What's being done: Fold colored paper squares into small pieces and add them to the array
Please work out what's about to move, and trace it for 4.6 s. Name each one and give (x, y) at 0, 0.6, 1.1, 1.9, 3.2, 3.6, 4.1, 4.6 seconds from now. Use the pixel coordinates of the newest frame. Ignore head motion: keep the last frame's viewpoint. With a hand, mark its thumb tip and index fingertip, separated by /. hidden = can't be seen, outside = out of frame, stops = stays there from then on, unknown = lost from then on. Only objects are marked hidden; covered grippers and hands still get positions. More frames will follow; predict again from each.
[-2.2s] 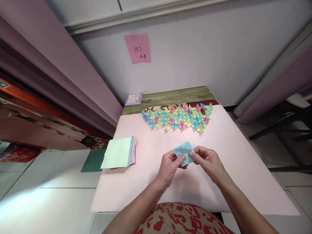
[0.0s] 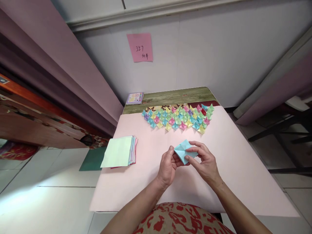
blue origami paper piece: (185, 151) (184, 151) (186, 153) (187, 155) (184, 150) (179, 148) (185, 153) (186, 153)
left hand: (173, 146)/(184, 151) (179, 150)/(185, 152) (187, 156)/(186, 151) (187, 156)/(181, 152) (180, 154)/(176, 152) (178, 152)/(172, 151) (186, 159)/(181, 156) (186, 159)/(182, 157)
right hand: (188, 156)/(187, 152) (190, 158)/(183, 157) (188, 157)/(185, 148) (189, 156)/(185, 151) (190, 157)/(196, 141) (192, 157)/(197, 144) (190, 160)/(191, 154) (193, 160)/(192, 158)

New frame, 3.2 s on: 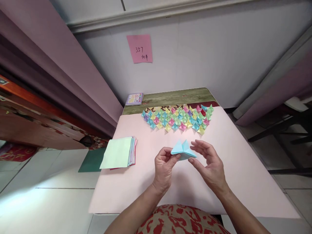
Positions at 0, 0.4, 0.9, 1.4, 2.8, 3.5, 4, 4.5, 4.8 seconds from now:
blue origami paper piece: (183, 151) (178, 149) (185, 154) (186, 154) (187, 161) (193, 168) (185, 153) (186, 156) (186, 157)
left hand: (180, 155)/(175, 153) (177, 153)/(172, 152) (185, 160)/(180, 157) (185, 160)/(182, 158) (188, 160)/(183, 154) (194, 170)/(190, 173) (183, 155)/(183, 158) (183, 156)/(183, 160) (183, 156)/(184, 161)
right hand: (190, 158)/(196, 142) (192, 158)/(197, 145) (189, 161)/(190, 155) (192, 161)/(191, 159) (188, 160)/(187, 160) (188, 155)/(190, 161) (195, 155)/(193, 152) (188, 165)/(186, 158) (186, 166)/(183, 162)

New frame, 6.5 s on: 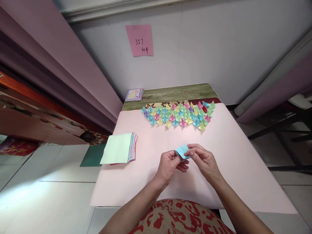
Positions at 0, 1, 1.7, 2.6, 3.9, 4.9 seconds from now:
blue origami paper piece: (183, 151) (184, 153) (182, 153) (184, 168) (176, 190) hidden
left hand: (186, 154)/(187, 157) (187, 156)/(183, 151) (182, 156)/(181, 157) (186, 176)/(184, 157) (178, 203)/(177, 197) (174, 191)/(174, 196)
right hand: (188, 153)/(186, 157) (188, 154)/(185, 156) (185, 156)/(185, 148) (188, 167)/(186, 168) (177, 194)/(176, 183) (176, 189)/(174, 188)

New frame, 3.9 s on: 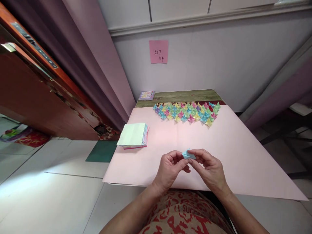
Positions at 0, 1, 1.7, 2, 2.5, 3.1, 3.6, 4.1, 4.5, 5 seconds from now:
blue origami paper piece: (188, 155) hidden (180, 148) (180, 148) (180, 148) (180, 148) (181, 148) (180, 147) (180, 141) (191, 126)
left hand: (191, 160)/(189, 160) (185, 161)/(185, 167) (166, 138)/(166, 145) (172, 146)/(172, 146) (176, 147)/(178, 148) (175, 147)/(177, 147) (179, 148)/(181, 147) (177, 149)/(178, 147) (170, 143)/(171, 142) (168, 144)/(169, 144)
right hand: (189, 160)/(188, 152) (187, 161)/(185, 163) (196, 153)/(194, 150) (189, 150)/(188, 149) (185, 146)/(184, 146) (187, 148)/(183, 144) (187, 148)/(184, 148) (189, 148)/(186, 149) (188, 144)/(186, 144) (195, 130)/(194, 130)

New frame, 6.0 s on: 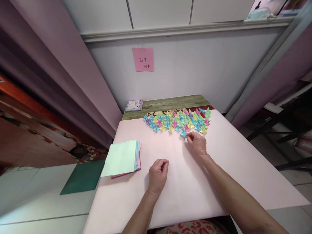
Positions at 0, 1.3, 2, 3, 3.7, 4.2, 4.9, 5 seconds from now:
blue origami paper piece: (184, 134) (191, 134) (186, 143) (185, 143) (185, 143) (168, 134) (166, 132) (166, 132)
right hand: (189, 137)/(187, 137) (197, 136)/(195, 136) (190, 142)/(189, 141) (188, 130)/(186, 132) (189, 146)/(187, 146) (171, 136)/(170, 138) (168, 134)/(167, 135) (168, 133)/(167, 135)

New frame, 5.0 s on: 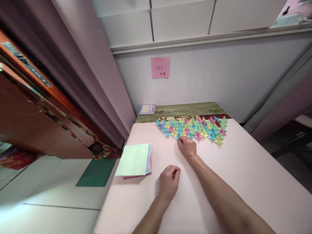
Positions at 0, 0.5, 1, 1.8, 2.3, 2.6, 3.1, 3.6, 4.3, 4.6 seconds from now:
light green paper square: (133, 159) (133, 159) (133, 159) (133, 159) (134, 159) (134, 158) (134, 157) (136, 158) (197, 162) (201, 165)
left hand: (178, 171)/(181, 173) (178, 171)/(181, 173) (181, 172)/(182, 171) (149, 168)/(140, 160) (143, 168)/(138, 163) (138, 166)/(140, 167) (141, 165)/(140, 167) (138, 163)/(137, 165) (201, 180)/(207, 181) (196, 182)/(200, 182)
right hand: (180, 139)/(179, 141) (214, 166)/(213, 167) (225, 182)/(223, 181) (226, 183)/(225, 182) (226, 183)/(224, 183) (226, 184)/(224, 183) (226, 185)/(224, 183) (227, 183)/(224, 183) (225, 182)/(222, 182) (224, 183)/(222, 169)

